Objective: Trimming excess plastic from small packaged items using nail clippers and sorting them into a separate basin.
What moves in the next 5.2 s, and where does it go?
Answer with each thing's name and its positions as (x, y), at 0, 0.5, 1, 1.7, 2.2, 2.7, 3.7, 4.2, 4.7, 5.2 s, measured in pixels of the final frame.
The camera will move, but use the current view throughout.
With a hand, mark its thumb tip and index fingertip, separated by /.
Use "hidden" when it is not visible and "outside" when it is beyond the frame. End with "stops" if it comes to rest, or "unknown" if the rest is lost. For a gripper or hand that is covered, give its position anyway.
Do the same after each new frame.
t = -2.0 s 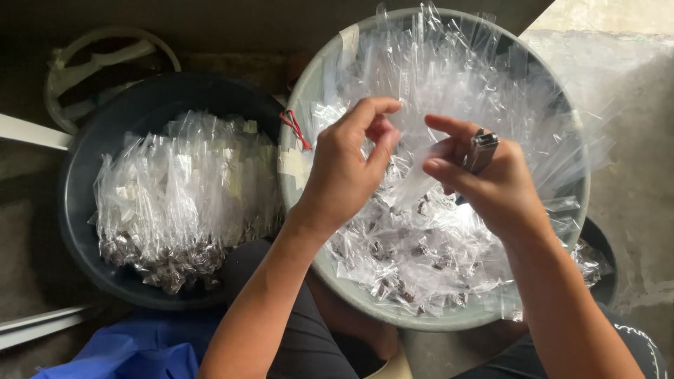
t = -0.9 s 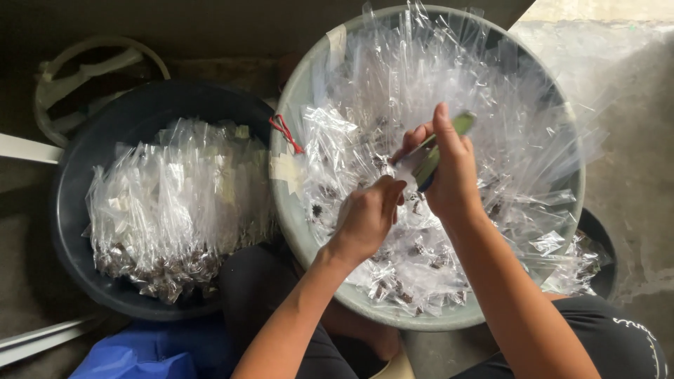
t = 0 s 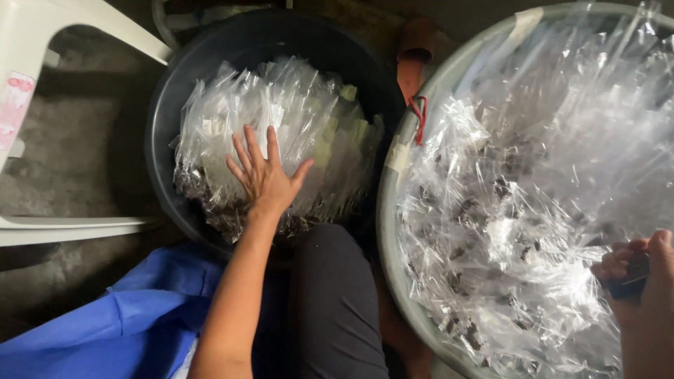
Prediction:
metal stapler with blue tip: (632, 278) (557, 248) (562, 251) (555, 250) (551, 253) (561, 264) outside outside outside outside
bunch of clear plastic packets: hidden hidden hidden hidden hidden hidden hidden (627, 166) (664, 206) (633, 229)
left hand: (310, 161)/(269, 127) (297, 167)/(258, 131) (320, 154)/(306, 127) (272, 140)/(253, 119) (278, 174)/(270, 116) (333, 160)/(310, 125) (552, 106)/(545, 112) (658, 168)/(660, 158) (626, 218)/(657, 190) (636, 222)/(633, 216)
right hand: (662, 231)/(636, 246) (557, 213)/(544, 233) (555, 219)/(538, 236) (542, 218)/(528, 237) (530, 224)/(533, 244) (531, 243)/(533, 255) (649, 112)/(654, 118) outside outside (672, 260)/outside

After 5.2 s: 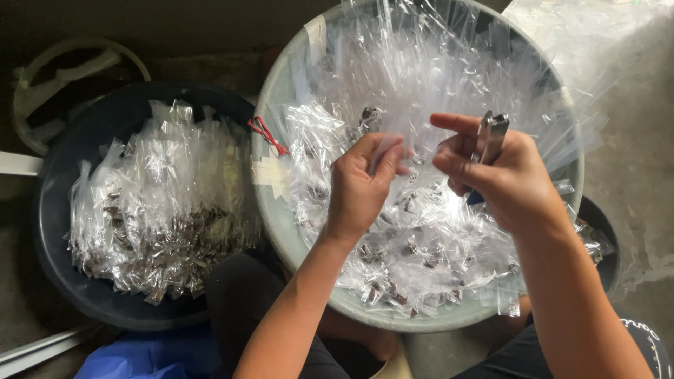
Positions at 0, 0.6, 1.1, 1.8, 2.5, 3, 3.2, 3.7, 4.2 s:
metal stapler with blue tip: (487, 145) (484, 140) (473, 144) (488, 150) (624, 159) (550, 142) (507, 147) (496, 148) (489, 150)
bunch of clear plastic packets: (409, 153) (406, 145) (409, 169) (419, 163) (538, 133) (465, 159) (430, 171) (411, 173) (411, 166)
left hand: (403, 147)/(405, 143) (408, 157)/(412, 152) (409, 169)/(418, 163) (412, 176)/(423, 171) (368, 145)/(371, 136) (387, 113)/(389, 111) (395, 137)/(384, 120) (377, 152)/(384, 148) (383, 170)/(383, 149)
right hand: (436, 164)/(441, 124) (436, 133)/(440, 130) (428, 156)/(425, 147) (437, 168)/(431, 120) (576, 137)/(592, 134) (494, 146)/(502, 137) (452, 150)/(448, 126) (443, 158)/(432, 115) (436, 155)/(426, 122)

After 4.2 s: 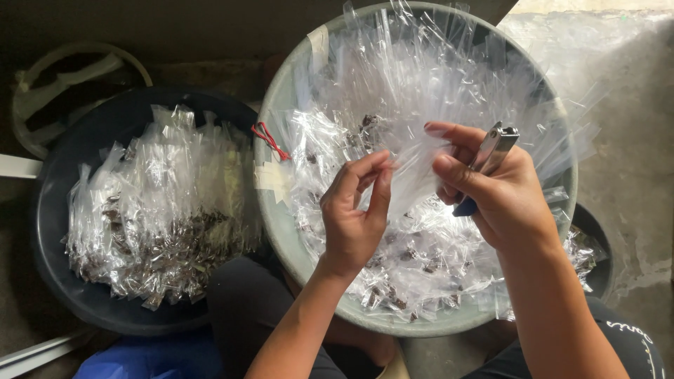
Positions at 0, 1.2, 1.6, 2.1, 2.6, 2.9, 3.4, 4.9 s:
metal stapler with blue tip: (489, 158) (441, 157) (475, 141) (466, 112) (497, 107) (519, 113) (499, 108) (507, 137)
bunch of clear plastic packets: (413, 173) (408, 176) (391, 207) (160, 190) hidden hidden hidden hidden
bunch of clear plastic packets: hidden hidden hidden hidden hidden (370, 28) (378, 141) (408, 144)
left hand: (386, 176)/(386, 156) (404, 189)/(401, 208) (360, 242)/(361, 251) (187, 224)/(157, 214) (412, 88)/(398, 93) (383, 48)/(393, 43) (415, 150)/(417, 150) (385, 140)/(416, 158)
right hand: (438, 163)/(427, 131) (446, 120)/(409, 141) (486, 101)/(468, 140) (437, 114)/(451, 110) (469, 104)/(468, 103) (481, 104)/(483, 104) (450, 103)/(446, 103) (459, 153)/(468, 168)

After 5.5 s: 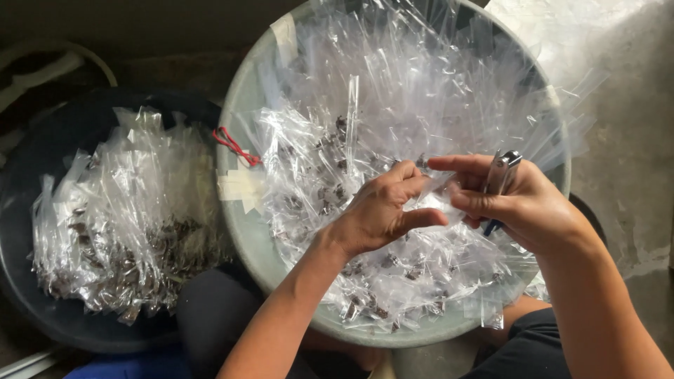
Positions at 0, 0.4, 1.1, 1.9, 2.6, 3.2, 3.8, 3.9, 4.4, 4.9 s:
metal stapler with blue tip: (499, 181) (553, 169) (644, 150) (504, 153) (492, 149) (439, 155) (575, 141) (579, 163) (512, 148) (537, 127)
bunch of clear plastic packets: (440, 194) (453, 189) (541, 131) (399, 199) (387, 210) (376, 187) (164, 167) (104, 193) (91, 188) hidden
left hand: (439, 223)/(413, 212) (422, 213)/(423, 214) (381, 72)/(379, 76) (400, 171)/(405, 160) (429, 199)/(432, 199) (390, 186)/(388, 206) (171, 224)/(190, 222) (130, 239)/(116, 233) (270, 122)/(273, 102) (405, 56)/(415, 61)
right hand: (453, 200)/(433, 166) (498, 175)/(501, 163) (603, 123)/(607, 125) (439, 161)/(433, 148) (428, 159)/(433, 162) (452, 111)/(401, 124) (565, 102)/(554, 120) (549, 139)/(556, 150) (484, 140)/(485, 143) (495, 112)/(494, 113)

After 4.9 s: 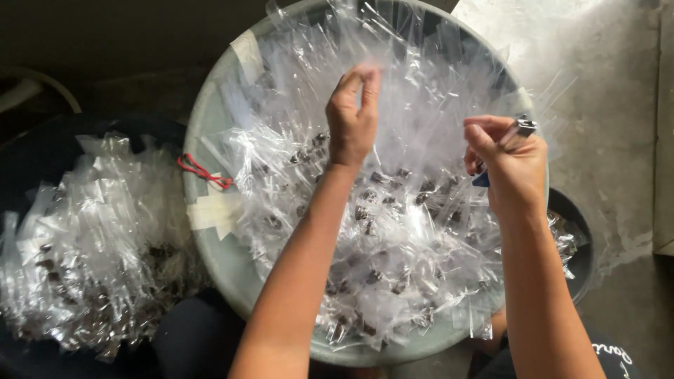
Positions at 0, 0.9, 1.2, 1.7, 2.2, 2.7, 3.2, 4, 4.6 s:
metal stapler with blue tip: (511, 140) (450, 179) (484, 166) (481, 187) (468, 179) (604, 184) (579, 158) (451, 176) (381, 182)
bunch of clear plastic packets: (363, 58) (388, 177) (409, 178) (409, 186) (401, 190) (509, 168) (479, 161) (391, 180) (368, 200)
left hand: (373, 74)/(384, 79) (344, 218)/(370, 218) (361, 238)/(393, 236) (354, 182)/(366, 187) (358, 208)/(387, 207) (389, 199)/(389, 183) (366, 110)/(371, 107) (371, 226)/(389, 239) (358, 227)/(367, 248)
right hand: (468, 127)/(467, 126) (397, 187)/(391, 181) (427, 186)/(410, 112) (426, 212)/(419, 117) (413, 191)/(411, 186) (578, 152)/(592, 161) (510, 147)/(525, 138) (390, 185)/(405, 181) (373, 131)/(355, 177)

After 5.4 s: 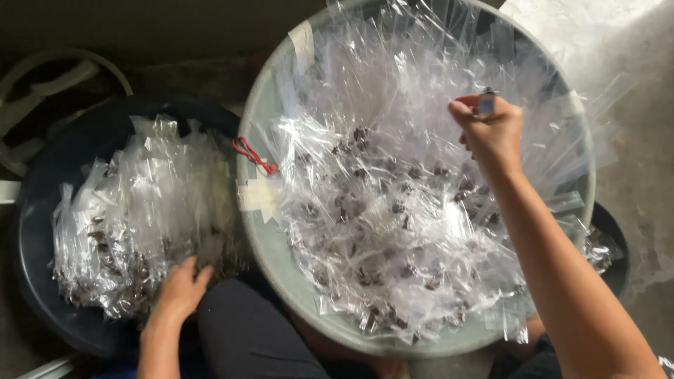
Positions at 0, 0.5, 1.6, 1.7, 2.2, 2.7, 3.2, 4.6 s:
metal stapler with blue tip: (485, 106) (482, 91) (532, 124) (543, 133) (489, 149) (628, 129) (503, 151) (436, 163)
bunch of clear plastic packets: hidden hidden (425, 134) (422, 137) (426, 177) (525, 130) (434, 171) (394, 188)
left hand: (209, 268)/(197, 260) (413, 77)/(383, 74) (347, 160)/(349, 149) (336, 155)/(328, 131) (435, 210)/(437, 204) (384, 127)/(372, 121) (407, 132)/(405, 127) (396, 200)/(396, 217)
right hand: (453, 102)/(460, 102) (453, 93)/(453, 86) (485, 98)/(498, 108) (482, 121)/(494, 132) (440, 151)/(436, 155) (562, 119)/(574, 112) (452, 156)/(448, 116) (443, 118)/(405, 148)

